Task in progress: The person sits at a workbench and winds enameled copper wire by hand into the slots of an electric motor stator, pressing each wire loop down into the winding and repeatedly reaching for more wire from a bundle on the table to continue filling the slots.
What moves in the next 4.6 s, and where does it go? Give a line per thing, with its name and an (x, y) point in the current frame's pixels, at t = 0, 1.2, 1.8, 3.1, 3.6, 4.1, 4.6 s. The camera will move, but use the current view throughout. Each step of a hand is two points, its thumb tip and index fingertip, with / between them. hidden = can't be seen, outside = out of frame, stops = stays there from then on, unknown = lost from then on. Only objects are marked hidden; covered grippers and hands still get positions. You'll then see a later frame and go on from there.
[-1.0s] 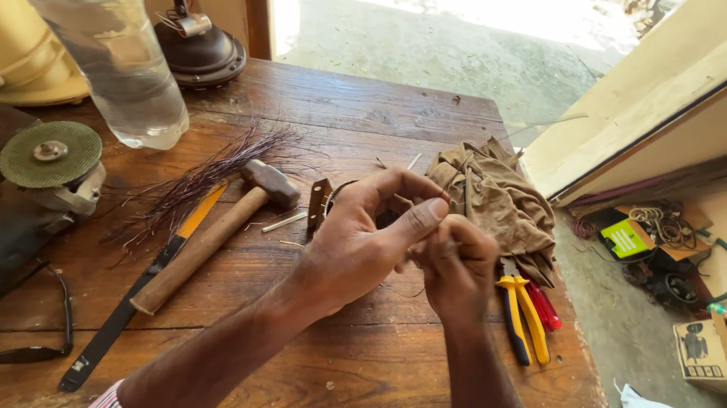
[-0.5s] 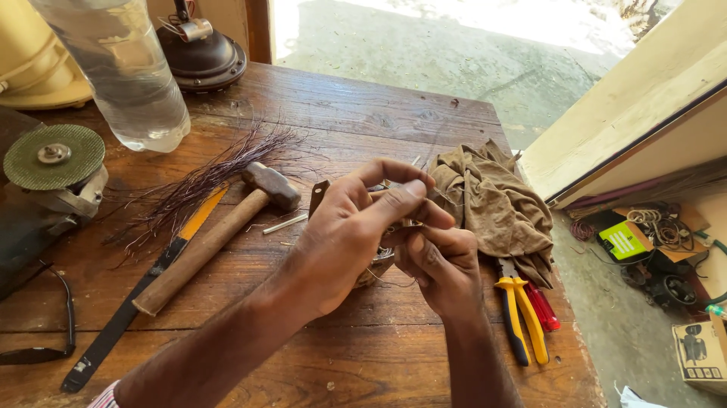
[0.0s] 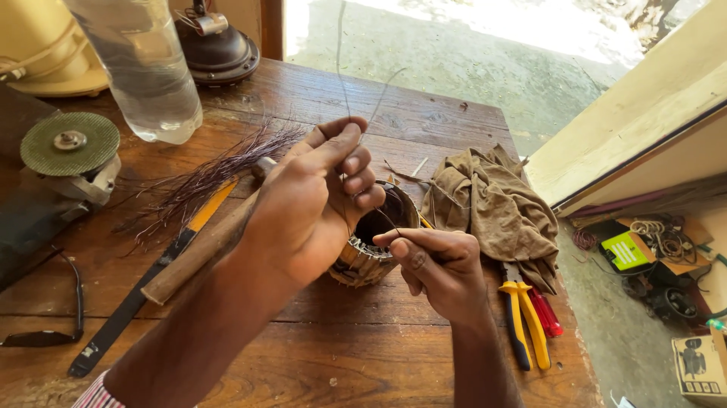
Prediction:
thin enameled copper wire strand: (358, 159) (339, 129) (311, 117) (445, 207) (438, 206) (376, 160) (361, 180)
left hand: (349, 128)/(357, 129) (336, 137)/(350, 129) (303, 101)/(312, 96) (437, 217)/(426, 198) (448, 231)/(446, 209) (365, 126)/(379, 116) (362, 121)/(392, 114)
right hand: (400, 243)/(383, 235) (367, 266)/(377, 228) (388, 256)/(372, 242) (446, 217)/(430, 214) (419, 227)/(415, 227) (386, 231)/(386, 223) (367, 245)/(366, 239)

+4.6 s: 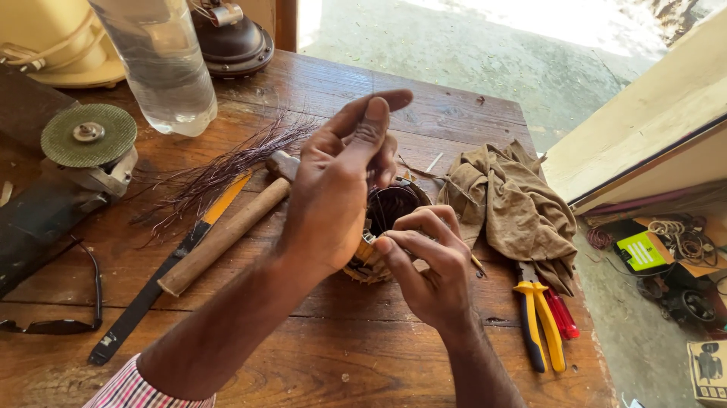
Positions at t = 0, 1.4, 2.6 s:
thin enameled copper wire strand: (377, 176) (414, 185) hidden
left hand: (381, 115)/(411, 108) (399, 137)/(434, 153) (166, 37)/(184, 19)
right hand: (381, 241)/(381, 235) (437, 261)/(422, 243) (473, 197)/(481, 182)

